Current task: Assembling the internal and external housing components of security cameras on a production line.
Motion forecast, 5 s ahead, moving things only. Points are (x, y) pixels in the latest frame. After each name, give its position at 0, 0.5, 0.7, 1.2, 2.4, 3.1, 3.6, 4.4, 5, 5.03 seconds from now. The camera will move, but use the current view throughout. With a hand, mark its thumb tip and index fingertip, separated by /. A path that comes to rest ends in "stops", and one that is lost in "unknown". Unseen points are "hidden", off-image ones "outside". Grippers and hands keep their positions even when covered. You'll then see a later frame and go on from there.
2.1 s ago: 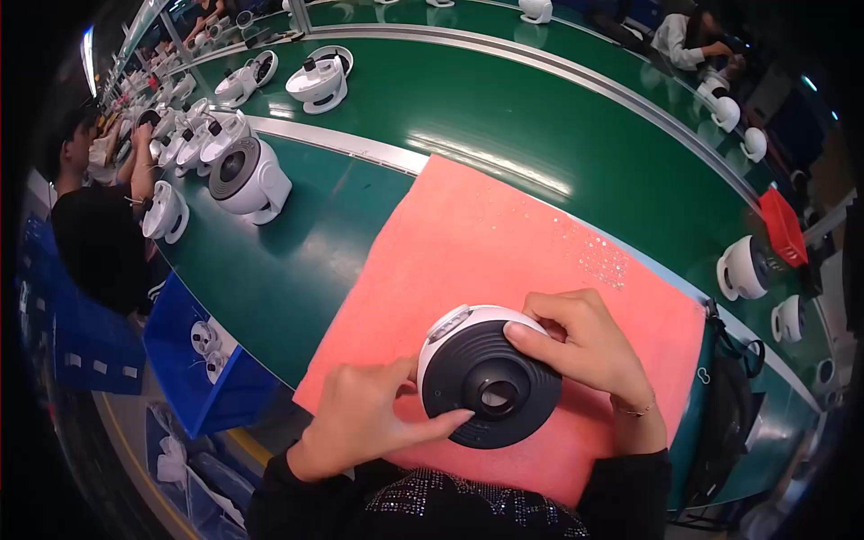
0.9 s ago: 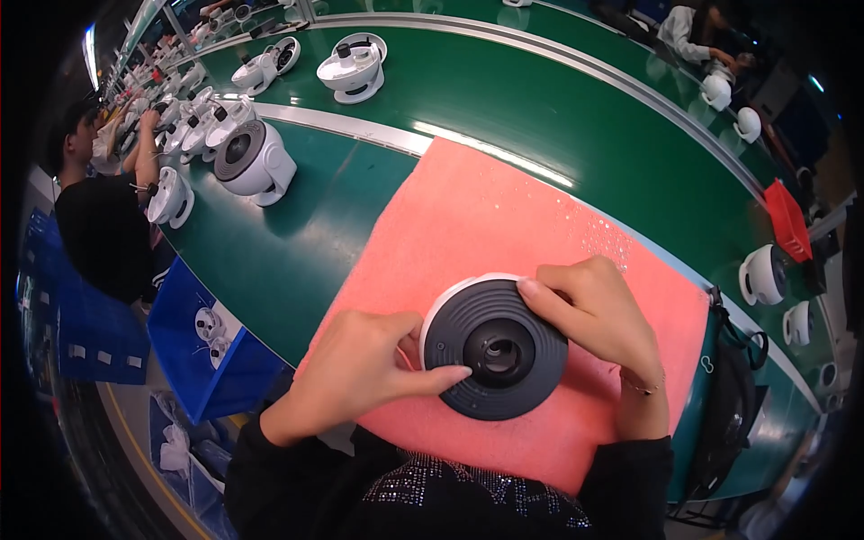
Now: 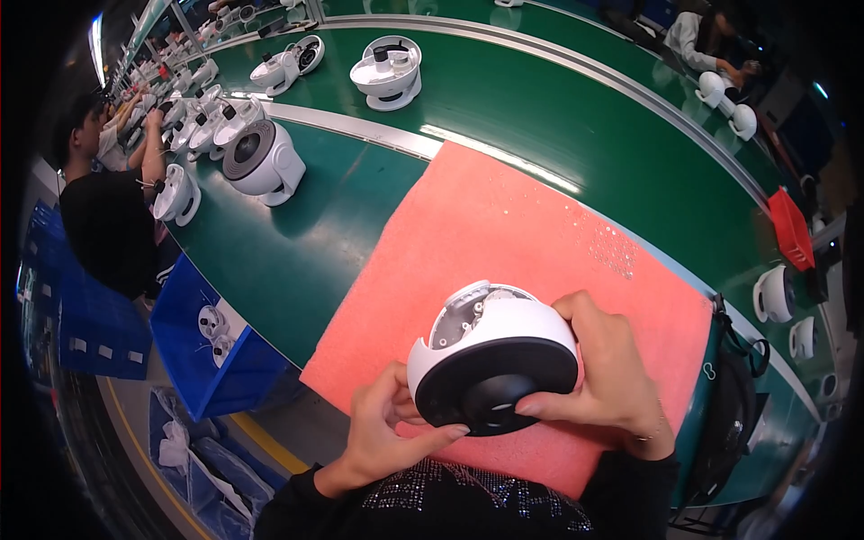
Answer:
white security camera with black face: (493, 362) (514, 368) (523, 367) (528, 355) (529, 357) (542, 347) (606, 285) (681, 196) (731, 249) (731, 249)
white security camera with black face: (386, 74) (386, 74) (386, 74) (386, 74) (386, 74) (386, 74) (386, 74) (386, 74) (563, 132) (564, 133)
left hand: (462, 423)/(433, 378) (482, 422)/(456, 382) (487, 410)/(452, 392) (495, 372)/(435, 380) (490, 366)/(434, 372) (519, 393)/(503, 297) (489, 331)/(490, 211) (581, 150)/(589, 176) (542, 134)/(530, 133) (537, 133)/(527, 133)
right hand: (508, 396)/(540, 323) (536, 381)/(565, 331) (546, 366)/(568, 341) (553, 291)/(580, 330) (539, 392)/(521, 349) (537, 355)/(550, 292) (557, 332)/(603, 218) (651, 190)/(642, 174) (650, 197)/(635, 203) (649, 199)/(638, 201)

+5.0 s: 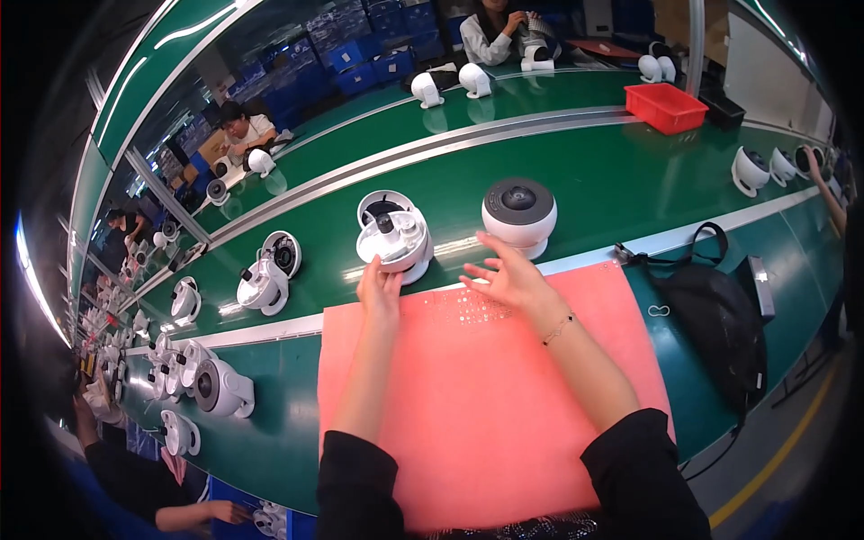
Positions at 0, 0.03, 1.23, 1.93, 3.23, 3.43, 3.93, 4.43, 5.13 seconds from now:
white security camera with black face: (393, 238) (392, 239) (415, 437) (390, 450) (349, 457) (344, 457) (338, 458) (329, 450) (270, 403)
left hand: (378, 253)/(378, 253) (371, 256)/(374, 256) (416, 383)/(428, 381) (372, 482)/(352, 481) (345, 479)/(332, 496) (344, 479)/(330, 497) (337, 482)/(322, 497) (335, 477)/(320, 441) (269, 456)/(257, 388)
right hand: (481, 233)/(488, 241) (479, 237)/(487, 238) (399, 440)/(379, 402) (371, 423)/(383, 401) (358, 479)/(333, 463) (354, 490)/(318, 467) (357, 483)/(315, 463) (315, 454)/(320, 407) (295, 449)/(266, 344)

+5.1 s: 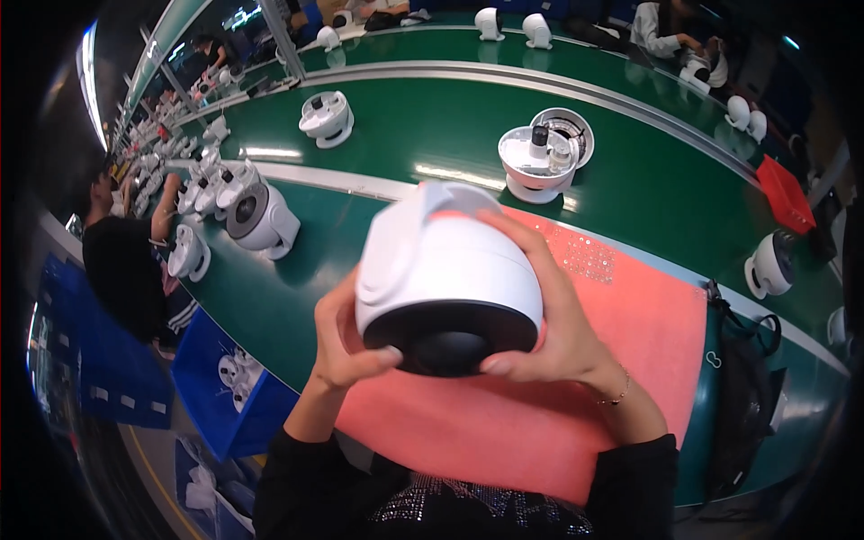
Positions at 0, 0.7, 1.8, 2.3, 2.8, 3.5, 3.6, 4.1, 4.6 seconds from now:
white security camera with black face: (450, 286) (487, 164) (686, 176) (657, 161) stops
white security camera with black face: (543, 158) (543, 158) (549, 151) (467, 152) (449, 299) (426, 314) (428, 307) (425, 313) (411, 316)
left hand: (400, 356)/(392, 250) (404, 155)/(459, 156) (482, 125)/(490, 141) (398, 125)/(428, 145) (473, 277)/(480, 287) (401, 357)/(385, 307) (409, 359)/(390, 303) (391, 371)/(398, 342) (382, 360)/(382, 341)
right hand: (472, 361)/(496, 208) (500, 215)/(541, 140) (700, 176)/(703, 190) (576, 231)/(555, 197) (520, 315)/(520, 257) (448, 301)/(452, 271) (451, 294)/(457, 266) (469, 308)/(479, 278) (434, 315)/(466, 291)

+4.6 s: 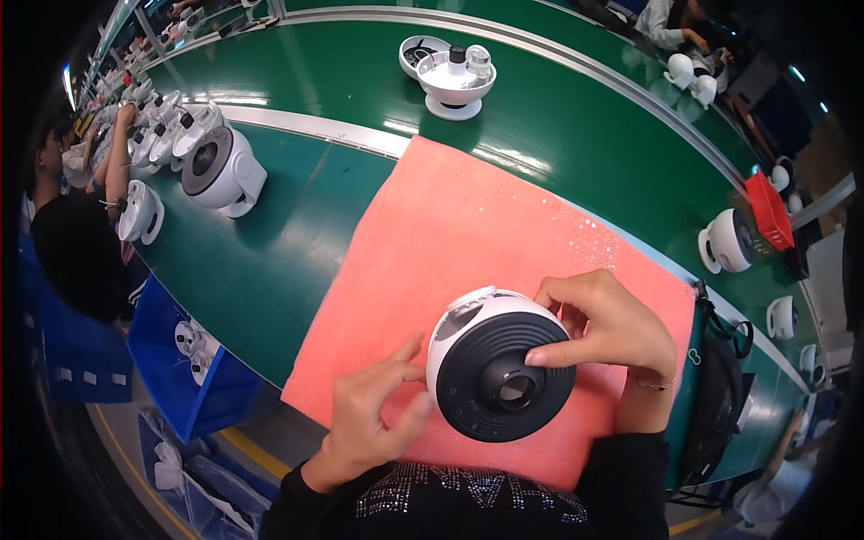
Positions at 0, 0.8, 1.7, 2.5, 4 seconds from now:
white security camera with black face: (499, 364) (498, 362) (505, 364) (549, 316) (695, 184)
left hand: (435, 403)/(427, 378) (443, 376)/(396, 356) (452, 381)/(394, 356) (491, 376)/(471, 247) (611, 151)/(571, 138)
right hand: (526, 363)/(546, 328) (524, 308)/(553, 320) (511, 414)/(480, 363) (513, 355)/(550, 254) (719, 205)/(692, 192)

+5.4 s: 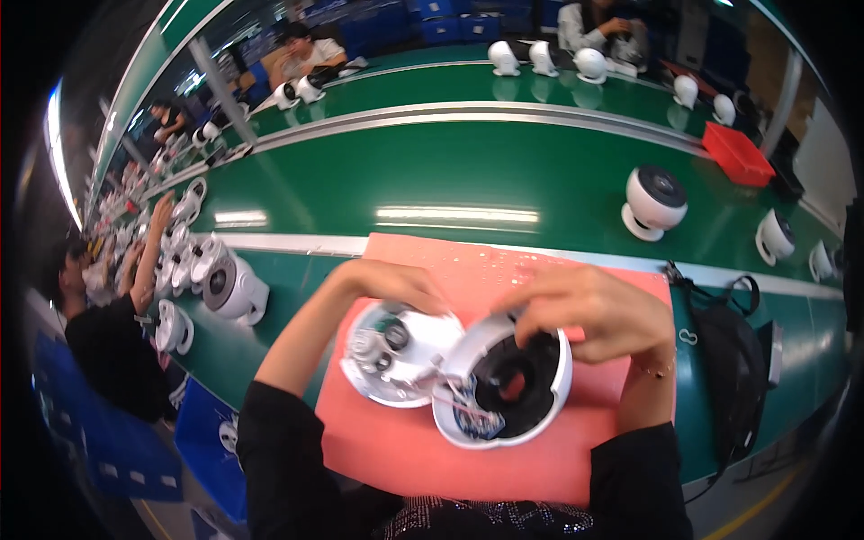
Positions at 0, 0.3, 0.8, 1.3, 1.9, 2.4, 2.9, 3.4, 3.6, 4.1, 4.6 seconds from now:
white security camera with black face: (452, 367) (494, 399) (506, 406) (505, 399) (497, 399) (488, 401) (486, 404) (478, 396) (475, 394) (467, 390) (466, 385)
left hand: (441, 318)/(443, 327) (513, 377)/(533, 360) (432, 405)/(411, 358) (426, 428)/(431, 404) (439, 423)/(416, 394) (426, 416)/(399, 406) (427, 420)/(393, 399) (424, 393)/(380, 379) (422, 393)/(380, 379) (425, 391)/(383, 378) (427, 385)/(383, 376)
right hand: (555, 345)/(525, 338) (530, 419)/(488, 378) (548, 383)/(496, 351) (513, 377)/(495, 336) (499, 388)/(520, 355) (486, 372)/(523, 354) (485, 378)/(522, 360) (483, 356)/(521, 351) (465, 376)/(467, 336) (464, 407)/(427, 391) (461, 391)/(445, 327)

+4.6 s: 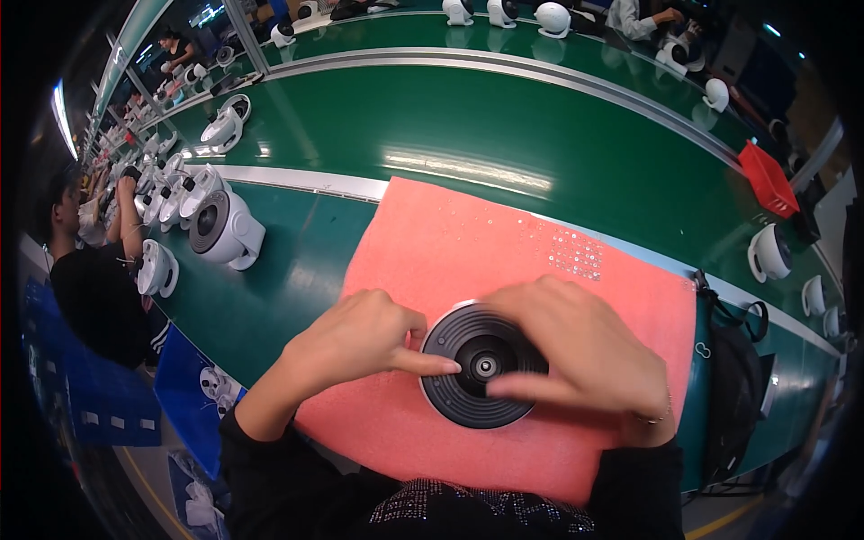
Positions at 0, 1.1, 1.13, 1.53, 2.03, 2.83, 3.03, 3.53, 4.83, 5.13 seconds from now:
white security camera with black face: (483, 364) (525, 214) (530, 212) (553, 183) (560, 167) (649, 166) stops
left hand: (450, 368)/(396, 349) (384, 206)/(427, 181) (391, 198)/(433, 178) (403, 182)/(458, 147) (434, 167)/(476, 146) unknown
right hand: (497, 386)/(488, 308) (483, 308)/(554, 166) (485, 300)/(558, 166) (500, 266)/(573, 154) (526, 238)/(583, 145) (565, 207)/(574, 197) (506, 262)/(510, 235) (442, 331)/(467, 304) (476, 319)/(472, 302) (475, 318)/(473, 302)

